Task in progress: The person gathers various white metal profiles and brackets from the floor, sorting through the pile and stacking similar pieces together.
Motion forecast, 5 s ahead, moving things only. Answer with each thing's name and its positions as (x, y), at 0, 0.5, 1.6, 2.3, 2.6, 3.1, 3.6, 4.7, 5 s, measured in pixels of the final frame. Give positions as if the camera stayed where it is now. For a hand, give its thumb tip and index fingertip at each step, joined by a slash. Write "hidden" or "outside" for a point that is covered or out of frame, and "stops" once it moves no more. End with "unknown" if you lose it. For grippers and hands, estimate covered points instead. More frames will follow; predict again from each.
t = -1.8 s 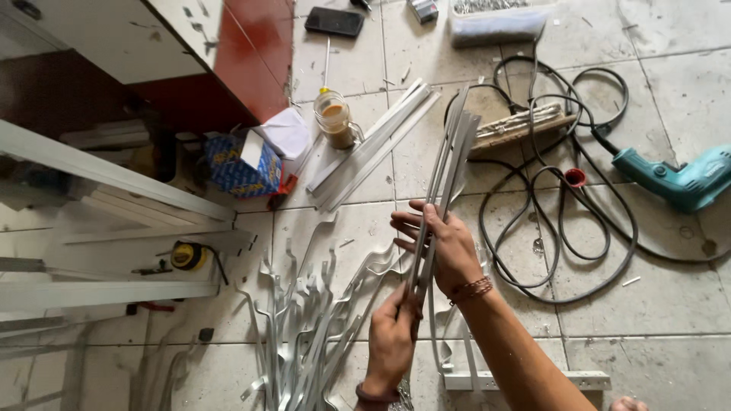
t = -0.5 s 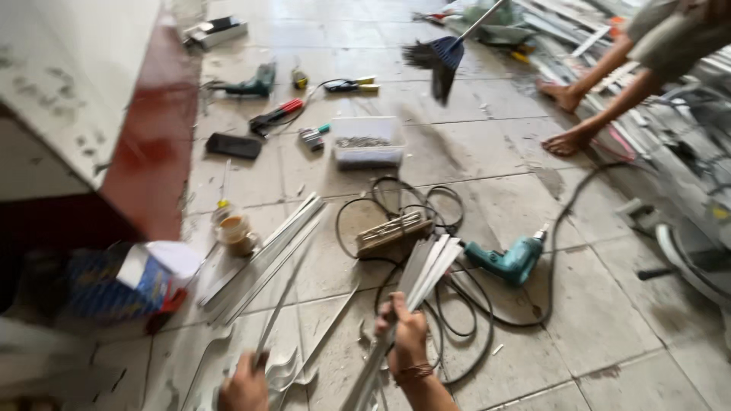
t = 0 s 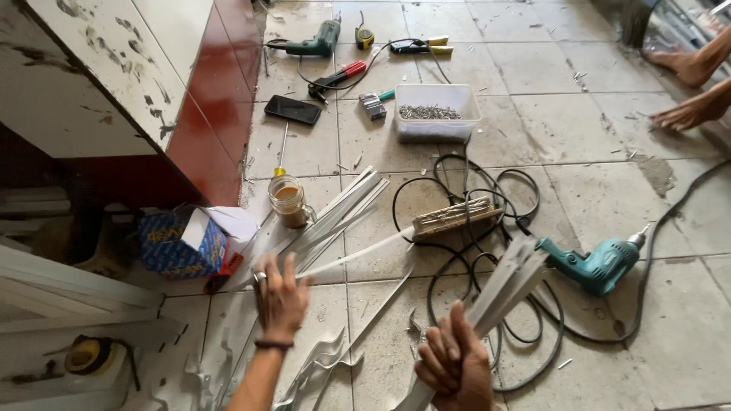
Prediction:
bundle of flat white metal strips: (459, 342) outside outside outside outside outside outside outside outside
left hand: (315, 279)/(298, 259) outside outside outside outside outside outside outside outside
right hand: (457, 305)/(455, 353) outside outside (386, 410)/(367, 367) (460, 390)/(456, 382) outside/(341, 385) outside/(340, 407) outside outside

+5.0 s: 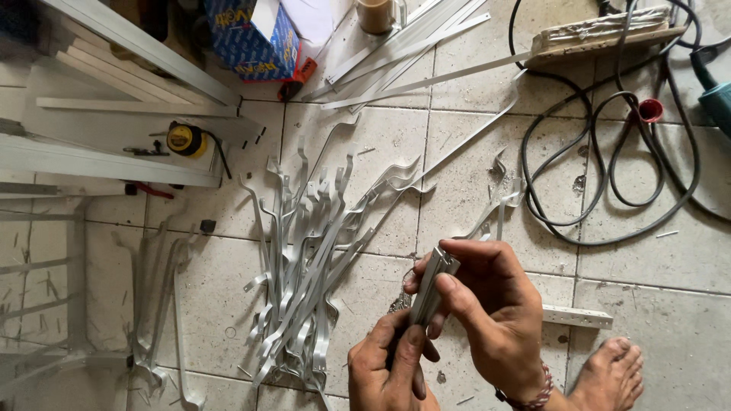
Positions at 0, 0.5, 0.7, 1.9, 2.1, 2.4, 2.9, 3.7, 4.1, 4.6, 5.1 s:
bundle of flat white metal strips: (425, 299) (428, 305) (423, 305) (432, 300) (434, 299) (435, 300) (434, 306) (420, 312) (429, 311) (441, 305) (441, 314)
left hand: (416, 324)/(426, 309) (423, 328)/(415, 312) (405, 331)/(405, 321) (420, 323)/(417, 324) (422, 320)/(419, 320) (423, 322)/(417, 324) (423, 333)/(420, 329) (404, 334)/(405, 333) (419, 333)/(411, 335) (438, 336)/(419, 325) (435, 335)/(427, 325)
right hand: (446, 282)/(446, 251) (452, 279)/(449, 248) (448, 281)/(446, 249) (450, 286)/(453, 248) (450, 286)/(461, 252) (449, 292)/(457, 256) (456, 294)/(448, 261) (455, 301)/(459, 270) (453, 304)/(449, 257) (451, 296)/(464, 248) (448, 303)/(454, 269)

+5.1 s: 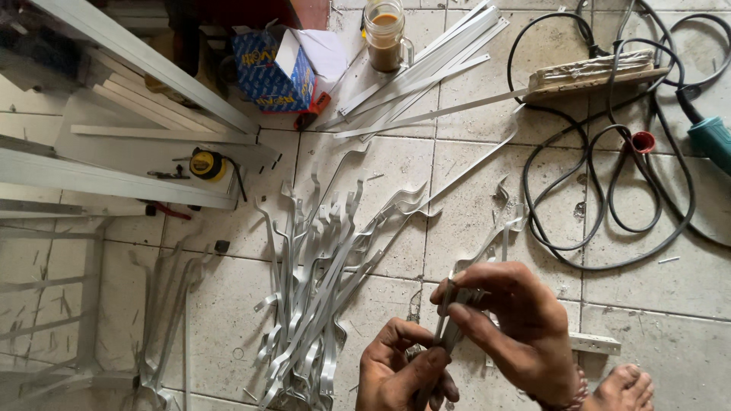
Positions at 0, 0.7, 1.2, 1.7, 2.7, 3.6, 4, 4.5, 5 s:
bundle of flat white metal strips: (450, 329) (458, 334) (460, 312) (448, 299) (478, 268) (311, 340) (356, 281) (498, 283) (354, 317)
left hand: (444, 351)/(436, 342) (446, 344)/(443, 340) (449, 338)/(438, 341) (441, 331)/(434, 326) (452, 302)/(460, 308) (403, 306)/(395, 308) (396, 266)/(372, 270) outside (452, 311)/(438, 269)
right hand: (457, 315)/(462, 284) (466, 305)/(480, 286) (484, 286)/(480, 245) (478, 277)/(473, 236) (542, 180)/(538, 180) (405, 295)/(388, 269) (430, 230)/(427, 243) (428, 244)/(428, 268) (428, 263)/(419, 251)

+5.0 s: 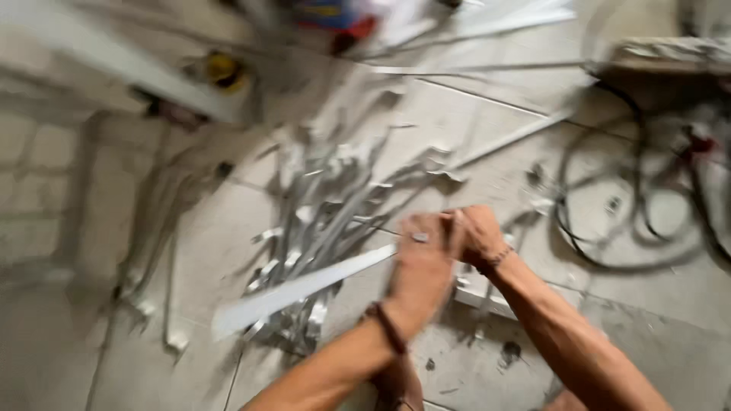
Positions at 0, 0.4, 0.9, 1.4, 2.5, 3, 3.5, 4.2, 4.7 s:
bundle of flat white metal strips: (360, 265) (433, 243) (454, 273) (467, 231) (379, 264) (374, 270) (379, 280) (384, 281) (360, 263)
white square metal tube bending jig: (500, 305) (500, 305) (500, 305) (500, 305) (663, 334) (659, 379) (689, 363) (700, 404) (645, 340)
left hand: (461, 277)/(457, 233) (440, 246)/(435, 232) (461, 270)/(458, 244) (481, 222)/(479, 197) (473, 282)/(489, 280) (473, 288)/(495, 291) (475, 297)/(528, 297) (507, 334)/(543, 297) (522, 278)/(528, 276)
right hand: (450, 224)/(443, 210) (503, 187)/(534, 186) (544, 226)/(531, 210) (576, 179)/(572, 142) (666, 351)/(685, 320) (654, 378)/(643, 327) (647, 364)/(659, 344) (605, 351)/(612, 317) (633, 352)/(620, 282)

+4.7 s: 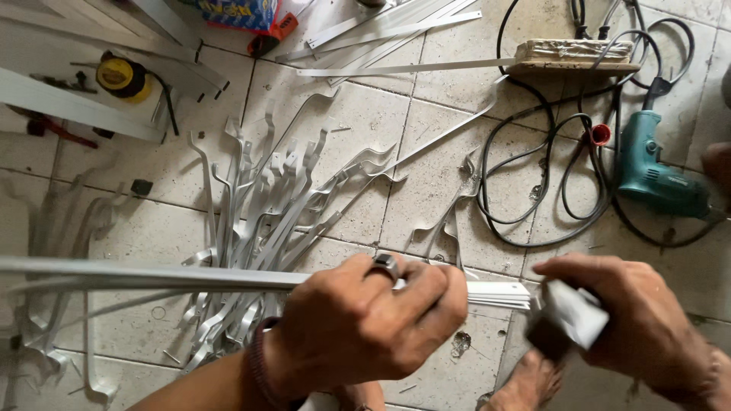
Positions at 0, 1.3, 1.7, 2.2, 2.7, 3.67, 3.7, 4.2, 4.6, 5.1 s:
bundle of flat white metal strips: (274, 281) (300, 302) (282, 311) (296, 316) (282, 331) (266, 318) (263, 320) (278, 238) (466, 211) (448, 214)
white square metal tube bending jig: (568, 314) (604, 330) (595, 349) (619, 361) (609, 379) (604, 381) (603, 377) (614, 404) (642, 392) (642, 382)
left hand: (442, 278)/(449, 274) (508, 395)/(530, 279) outside/(511, 293) (461, 310)/(532, 295) (470, 356)/(492, 320) (444, 332)/(477, 313) (425, 304)/(478, 312) outside (515, 372)/(514, 362) (511, 402)/(538, 373)
right hand: (557, 328)/(541, 265) (546, 342)/(556, 281) (526, 392)/(543, 303) (563, 379)/(558, 301) (526, 386)/(539, 316) (535, 402)/(570, 328) (531, 402)/(572, 328) (559, 398)/(573, 402) outside (568, 399)/(576, 394)

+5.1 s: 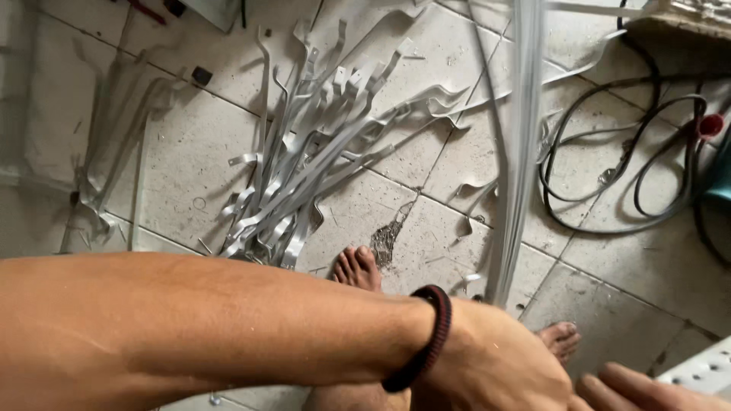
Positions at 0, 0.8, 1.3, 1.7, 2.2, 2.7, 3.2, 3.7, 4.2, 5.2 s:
bundle of flat white metal strips: (516, 171) (425, 250) (377, 251) (320, 245) (374, 195) (367, 180) (459, 151) (590, 251) (443, 202) (329, 41)
white square metal tube bending jig: (685, 382) (707, 305) (711, 268) (689, 287) (650, 324) (678, 336) outside outside outside (499, 210)
left hand: (533, 368)/(569, 349) (515, 367)/(490, 323) (457, 302)/(481, 323) (499, 326)/(496, 286) (543, 349)/(517, 241) (502, 215)/(519, 229) (609, 123)/(598, 99) (713, 194)/outside (543, 145)/(654, 78) outside
right hand: (593, 379)/(601, 378) (631, 371)/(646, 359) (586, 328)/(603, 325) (611, 241)/(608, 270) (573, 311)/(573, 291) (575, 340)/(596, 280) (661, 213)/(706, 185) outside (651, 153)/(728, 158) (476, 195)/(486, 197)

